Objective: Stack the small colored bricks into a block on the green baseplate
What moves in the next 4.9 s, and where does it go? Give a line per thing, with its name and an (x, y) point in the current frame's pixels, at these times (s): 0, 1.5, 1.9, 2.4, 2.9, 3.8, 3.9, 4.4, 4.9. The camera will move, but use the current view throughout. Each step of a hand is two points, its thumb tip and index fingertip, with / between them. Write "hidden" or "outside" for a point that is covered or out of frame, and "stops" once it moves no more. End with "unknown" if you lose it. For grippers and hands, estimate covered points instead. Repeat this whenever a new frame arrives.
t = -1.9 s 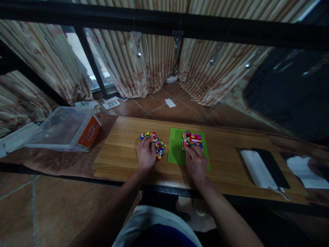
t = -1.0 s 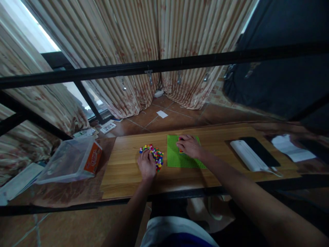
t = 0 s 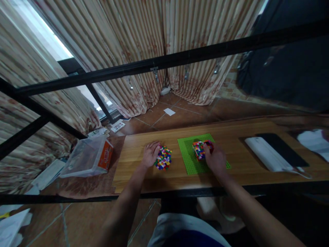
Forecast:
green baseplate with multicolored brick block: (201, 154) (192, 151) stops
small toy brick: hidden (176, 158) (202, 146) (188, 140) (187, 141) hidden hidden hidden hidden
left hand: (159, 147)/(162, 144) (158, 142)/(160, 140) (164, 146)/(167, 148) (146, 149)/(148, 148) stops
right hand: (205, 144)/(209, 143) (176, 158)/(174, 159) (202, 148)/(199, 146) (190, 139)/(187, 140) (188, 141)/(185, 142) (188, 140)/(185, 139) (185, 138)/(182, 137) (169, 146)/(164, 149) (169, 147)/(166, 147)

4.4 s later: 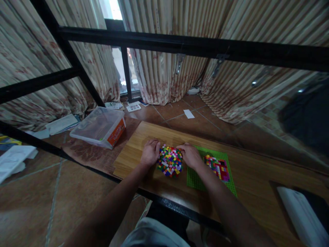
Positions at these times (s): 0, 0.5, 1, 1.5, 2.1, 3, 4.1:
small toy brick: (175, 148) (182, 150) (217, 155) (208, 154) (208, 153) hidden hidden
right hand: (183, 151)/(176, 151) (184, 152)/(180, 151) (220, 157)/(213, 155) (212, 155)/(204, 157) (210, 154)/(205, 150) (210, 156)/(203, 150) (209, 150)/(203, 152)

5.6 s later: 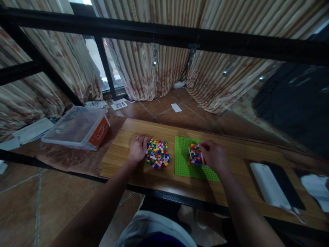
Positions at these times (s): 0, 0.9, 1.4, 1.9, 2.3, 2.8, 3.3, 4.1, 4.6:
small purple toy brick: hidden hidden hidden hidden hidden (164, 159) (200, 149) (197, 145) (196, 144)
right hand: (200, 145)/(198, 146) (196, 145)/(195, 147) (195, 145)/(193, 147) (196, 146)/(193, 148) (183, 154)/(178, 154) (166, 160)/(164, 163) (200, 150)/(197, 148) (199, 146)/(195, 145) (199, 145)/(194, 145)

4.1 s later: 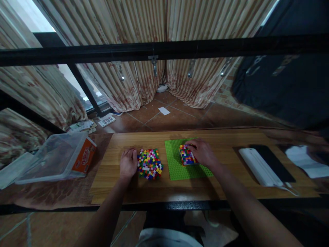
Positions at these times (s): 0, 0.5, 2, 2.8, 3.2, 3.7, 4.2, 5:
small yellow toy brick: hidden hidden hidden (162, 168) (159, 173) (165, 177) (166, 177) (191, 145)
right hand: (188, 146)/(184, 146) (188, 146)/(184, 146) (195, 142)/(191, 142) (166, 171)/(161, 167) (162, 174)/(157, 174) (167, 178)/(164, 179) (168, 180)/(166, 183) (193, 145)/(189, 146)

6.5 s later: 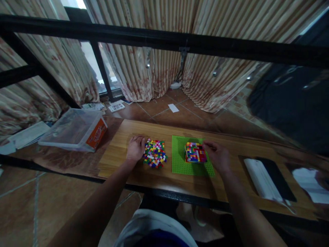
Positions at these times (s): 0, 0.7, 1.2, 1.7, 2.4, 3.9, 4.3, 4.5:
small toy brick: hidden (166, 158) (166, 160) (189, 145) (188, 145) (190, 144) hidden hidden
right hand: (203, 144)/(201, 144) (168, 158)/(165, 159) (169, 159)/(165, 161) (190, 147)/(186, 147) (191, 144)/(188, 145) (193, 146)/(190, 144) (174, 161)/(170, 159) (168, 165)/(164, 163)

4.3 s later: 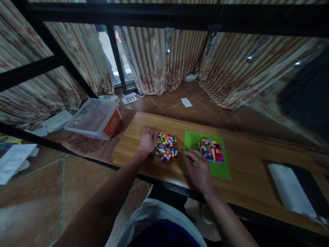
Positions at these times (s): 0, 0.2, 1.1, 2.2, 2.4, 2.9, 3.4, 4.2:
small toy brick: hidden (176, 158) (187, 151) (204, 140) (205, 142) (205, 141) hidden hidden
right hand: (187, 156)/(182, 154) (179, 159)/(175, 157) (191, 154)/(185, 152) (207, 142)/(205, 140) (205, 142)/(205, 139) (204, 142)/(205, 139) unknown

